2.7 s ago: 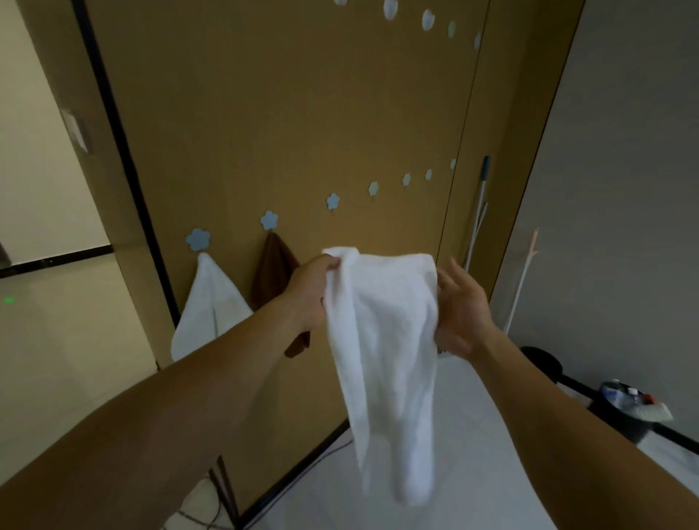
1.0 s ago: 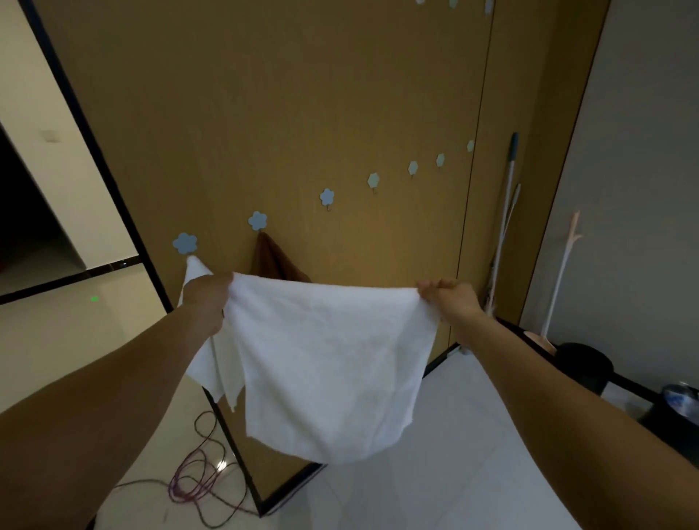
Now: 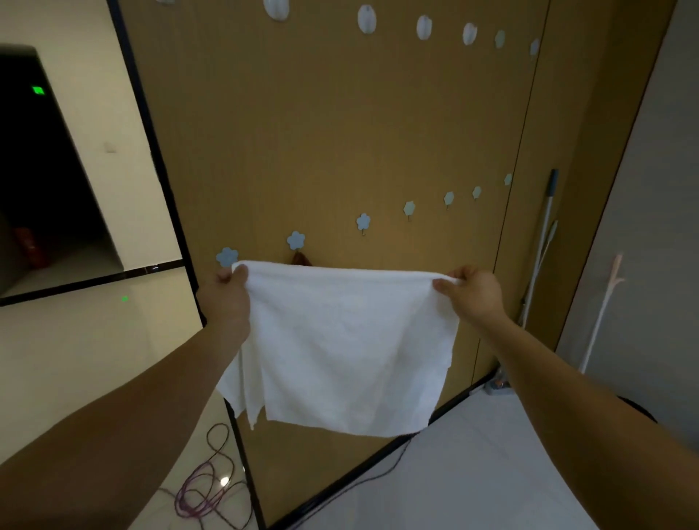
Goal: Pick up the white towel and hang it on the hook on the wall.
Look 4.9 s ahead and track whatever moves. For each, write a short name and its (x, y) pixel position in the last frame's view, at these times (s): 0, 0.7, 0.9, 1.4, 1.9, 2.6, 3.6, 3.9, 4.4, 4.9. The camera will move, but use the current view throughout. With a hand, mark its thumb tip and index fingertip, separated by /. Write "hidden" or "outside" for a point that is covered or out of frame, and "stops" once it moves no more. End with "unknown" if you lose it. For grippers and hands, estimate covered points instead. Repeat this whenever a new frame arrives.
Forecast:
white towel: (347, 348) (347, 369) (340, 353) (268, 261) (194, 153) (193, 101) (194, 112) (199, 115) (194, 128) (185, 112)
left hand: (242, 267)/(237, 269) (290, 290)/(276, 299) (277, 260)/(269, 274) (186, 165)/(201, 158) (149, 50)/(143, 68) outside (182, 20)/outside (166, 25)/(163, 23) (168, 84)/(163, 69) (182, 142)/(165, 122)
right hand: (437, 280)/(446, 281) (373, 281)/(386, 281) (367, 254)/(391, 260) (266, 171)/(265, 167) (209, 65)/(213, 58) outside (172, 23)/outside (181, 30)/(185, 37) (197, 104)/(198, 88) (228, 139)/(229, 136)

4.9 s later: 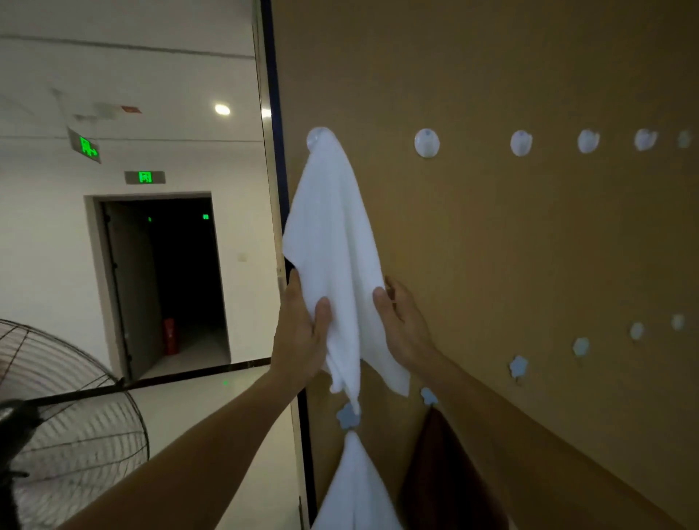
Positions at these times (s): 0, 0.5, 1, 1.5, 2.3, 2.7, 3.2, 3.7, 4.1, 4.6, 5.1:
left hand: (327, 294)/(309, 269) (428, 516)/(403, 508) outside unknown
right hand: (377, 286)/(373, 279) (517, 474)/(513, 444) outside unknown

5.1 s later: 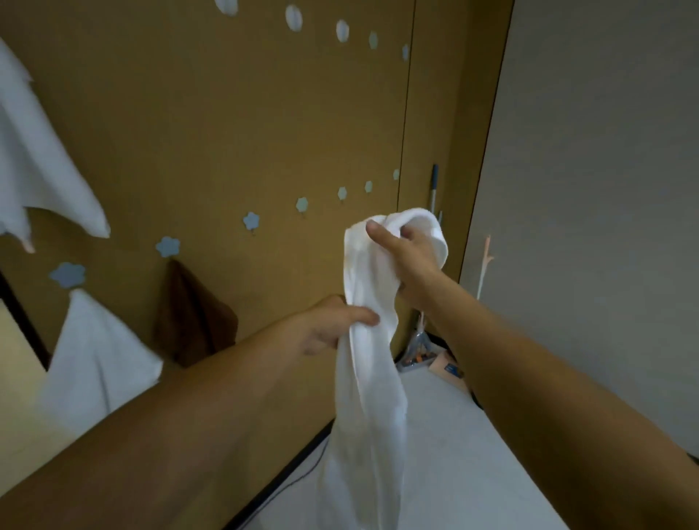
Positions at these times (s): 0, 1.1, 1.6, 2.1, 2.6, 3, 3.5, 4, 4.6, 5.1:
white towel: (371, 361) (358, 351) (349, 357) (354, 369) (373, 392) (356, 354) (363, 372) (369, 376) (373, 347) (362, 359)
left hand: (381, 320)/(375, 312) (294, 290)/(296, 303) (301, 293)/(299, 302) (303, 308)/(299, 323) (266, 314)/(271, 319) (257, 278)/(256, 282) (260, 272)/(263, 269) (262, 287)/(272, 278) (271, 263)/(260, 268) (307, 232)/(294, 242)
right hand: (366, 225)/(377, 229) (439, 247)/(438, 262) (434, 277)/(425, 281) (450, 266)/(443, 267) (439, 292)/(439, 297) (465, 273)/(464, 275) (452, 289)/(463, 292) (440, 333)/(453, 320) (458, 262)/(457, 265) (388, 256)/(390, 242)

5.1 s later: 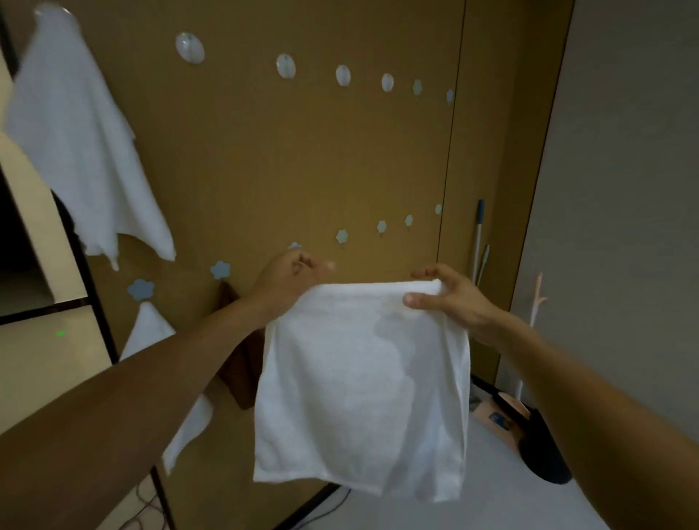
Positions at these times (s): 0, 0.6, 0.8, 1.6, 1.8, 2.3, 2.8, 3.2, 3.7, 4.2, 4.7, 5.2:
white towel: (363, 388) (274, 304) (245, 268) (224, 170) (221, 148) (207, 152) (211, 154) (214, 155) (211, 163) (216, 166) (215, 169) (217, 164)
left hand: (330, 265)/(320, 273) (243, 203)/(242, 212) (208, 177)/(205, 185) (182, 60)/(179, 72) (171, 26)/(168, 38) (166, 31)/(156, 39) (183, 57)/(159, 54) (198, 62)/(195, 71) (194, 95)/(191, 95) (198, 123)/(187, 108) (199, 107)/(187, 98) (199, 103)/(180, 97)
right hand: (405, 292)/(411, 278) (311, 213)/(304, 210) (242, 187)/(249, 191) (225, 72)/(237, 83) (219, 38)/(225, 46) (211, 42)/(217, 42) (219, 67)/(217, 57) (199, 76)/(198, 63) (211, 110)/(200, 90) (215, 129)/(216, 135) (216, 124)/(219, 105) (210, 114)/(224, 96)

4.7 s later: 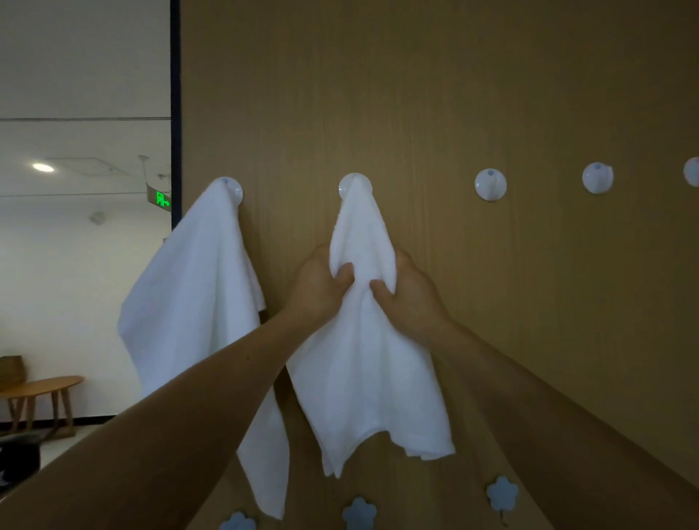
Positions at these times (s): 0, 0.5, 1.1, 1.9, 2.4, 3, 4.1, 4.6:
white towel: (366, 344) (369, 336) (376, 324) hidden hidden hidden hidden hidden
left hand: (352, 258)/(342, 247) (352, 253)/(333, 247) (363, 303)/(319, 251) unknown
right hand: (373, 278)/(383, 250) (365, 265)/(391, 238) (386, 332)/(425, 301) unknown

